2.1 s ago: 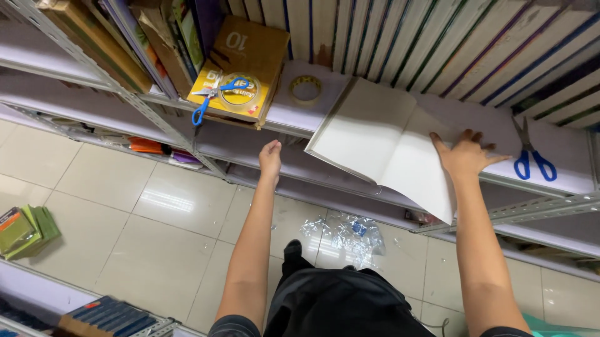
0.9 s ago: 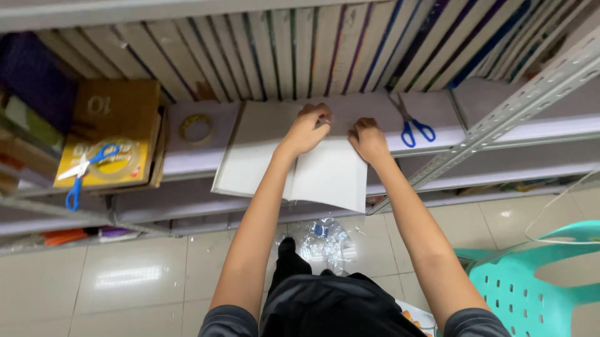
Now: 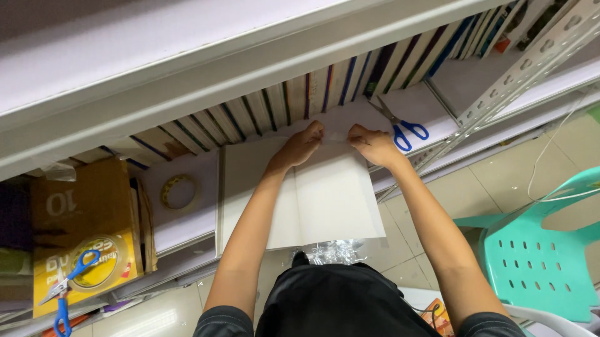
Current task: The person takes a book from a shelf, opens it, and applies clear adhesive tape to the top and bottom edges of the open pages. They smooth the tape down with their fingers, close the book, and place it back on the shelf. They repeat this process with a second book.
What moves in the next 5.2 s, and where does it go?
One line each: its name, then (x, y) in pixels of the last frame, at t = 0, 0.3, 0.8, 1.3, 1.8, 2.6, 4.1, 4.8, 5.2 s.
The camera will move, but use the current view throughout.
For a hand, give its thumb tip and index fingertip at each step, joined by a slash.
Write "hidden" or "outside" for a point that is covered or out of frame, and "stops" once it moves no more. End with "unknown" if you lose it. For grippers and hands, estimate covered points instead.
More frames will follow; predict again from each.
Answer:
short strip of clear tape: (336, 138) (335, 140) (330, 139) (332, 139) (325, 137) (324, 143) (322, 148) (319, 146) (324, 141)
left hand: (319, 142)/(322, 137) (320, 139)/(318, 141) (320, 139)/(318, 140) (320, 136)/(314, 144) (317, 140)/(312, 141) (313, 138)/(311, 141) (306, 149)/(300, 138) (305, 149)/(290, 134) (311, 144)/(314, 139)
right hand: (352, 140)/(350, 138) (349, 137)/(353, 135) (342, 139)/(341, 136) (345, 137)/(350, 135) (331, 136)/(337, 132) (345, 140)/(334, 140) (345, 147)/(334, 150) (348, 146)/(337, 150) (345, 144)/(338, 138)

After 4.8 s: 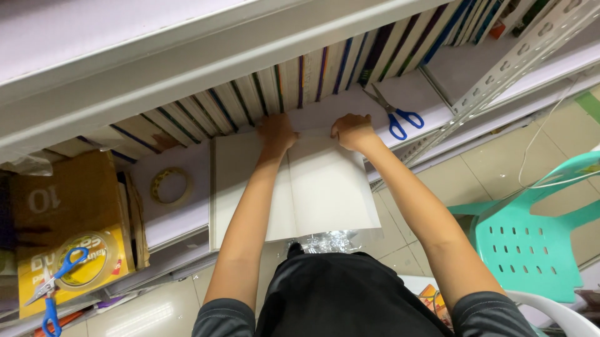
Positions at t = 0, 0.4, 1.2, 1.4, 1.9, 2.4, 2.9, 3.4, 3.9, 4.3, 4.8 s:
left hand: (301, 138)/(285, 123) (307, 133)/(309, 128) (313, 133)/(311, 133) (312, 137)/(316, 135) (314, 134)/(316, 134) (314, 135)/(317, 133) (311, 137)/(316, 128) (309, 130)/(309, 126) (307, 131)/(308, 125) (305, 134)/(310, 134) (302, 134)/(313, 136)
right hand: (343, 134)/(333, 138) (341, 132)/(334, 126) (344, 131)/(332, 132) (344, 130)/(331, 132) (334, 132)/(332, 134) (327, 135)/(329, 132) (325, 134)/(325, 133) (324, 126)/(336, 129) (325, 125)/(336, 127) (324, 129)/(334, 127) (329, 127)/(336, 122)

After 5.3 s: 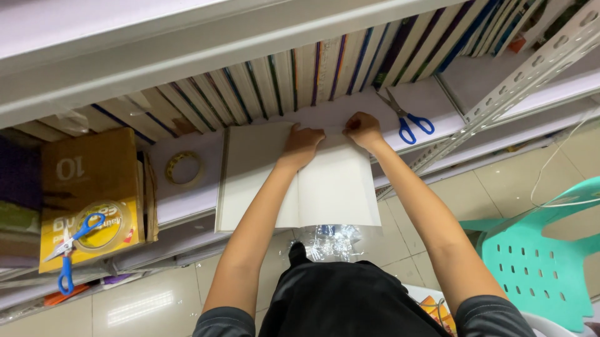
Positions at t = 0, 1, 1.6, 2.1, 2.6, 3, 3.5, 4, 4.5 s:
left hand: (312, 140)/(324, 139) (346, 199)/(342, 182) (349, 216)/(361, 205) (358, 225)/(366, 214) (362, 223)/(367, 216) (364, 226)/(365, 221) (372, 230)/(369, 226) (367, 225)/(362, 225) (369, 226)/(363, 227)
right hand: (344, 132)/(350, 126) (369, 210)/(367, 212) (372, 218)/(366, 218) (369, 223)/(367, 220) (379, 224)/(381, 217) (379, 226)/(378, 219) (377, 223)/(374, 217) (376, 216)/(373, 208) (374, 212)/(381, 203)

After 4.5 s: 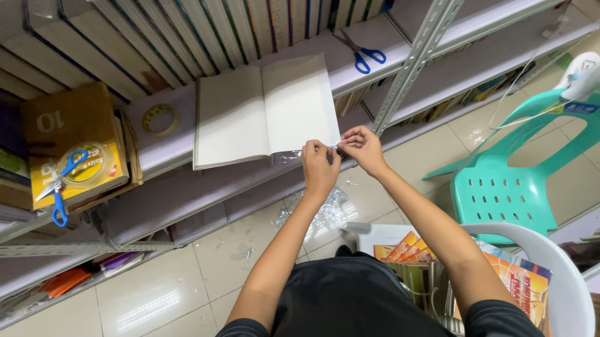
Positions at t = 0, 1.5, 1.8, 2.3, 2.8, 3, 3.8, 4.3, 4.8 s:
left hand: (334, 153)/(328, 154) (278, 157)/(276, 152) (274, 159)/(272, 153) (275, 157)/(278, 155) (293, 155)/(291, 147) (323, 157)/(325, 141) (329, 137)/(332, 123) (314, 144)/(320, 127) (314, 142)/(320, 125)
right hand: (341, 144)/(347, 135) (344, 144)/(334, 137) (334, 143)/(329, 135) (332, 128)/(336, 129) (338, 128)/(346, 129) (344, 124)/(346, 131) (340, 119)/(341, 113) (344, 122)/(350, 118) (344, 123)/(340, 126)

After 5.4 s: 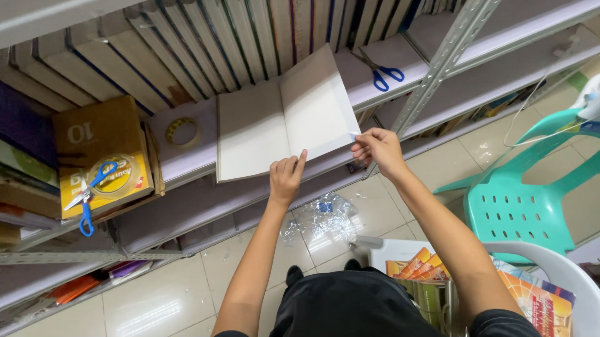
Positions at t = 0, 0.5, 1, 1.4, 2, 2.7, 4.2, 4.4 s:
short strip of clear tape: hidden hidden hidden hidden (209, 181) (323, 153) (333, 142) (332, 141)
left hand: (298, 166)/(304, 151) (293, 170)/(296, 152) (297, 169)/(299, 151) (223, 191)/(219, 188) (205, 181)/(208, 182) (323, 154)/(322, 150) (327, 140)/(325, 136) (326, 140)/(323, 136)
right hand: (360, 135)/(358, 142) (351, 127)/(351, 134) (364, 135)/(365, 142) (367, 129)/(368, 136) (372, 132)/(372, 138) (370, 143)/(368, 148) (359, 125)/(359, 125) (356, 131)/(359, 129)

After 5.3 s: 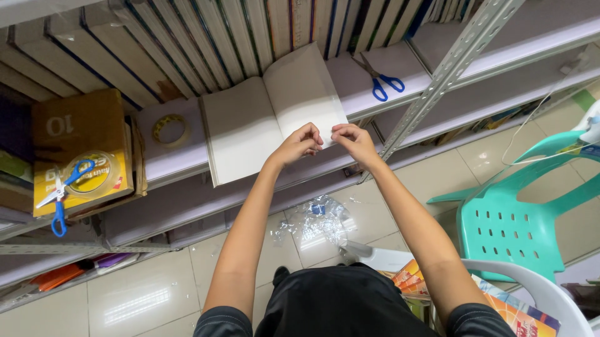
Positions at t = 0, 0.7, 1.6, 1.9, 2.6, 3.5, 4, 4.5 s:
red paperback book with white pages and clear plastic cover: (275, 115) (275, 116) (276, 119) (277, 119) (276, 120) (284, 125) (279, 133) (264, 128)
left hand: (316, 144)/(315, 140) (320, 137)/(314, 142) (311, 144)/(308, 146) (310, 143)/(309, 145) (303, 146)/(294, 139) (310, 164)/(314, 154) (263, 163)/(245, 147) (242, 167)/(246, 168)
right hand: (335, 137)/(333, 136) (339, 131)/(339, 130) (331, 136)/(331, 134) (329, 136)/(331, 133) (347, 134)/(353, 131) (357, 133)/(350, 136) (313, 144)/(336, 121) (295, 177)/(280, 154)

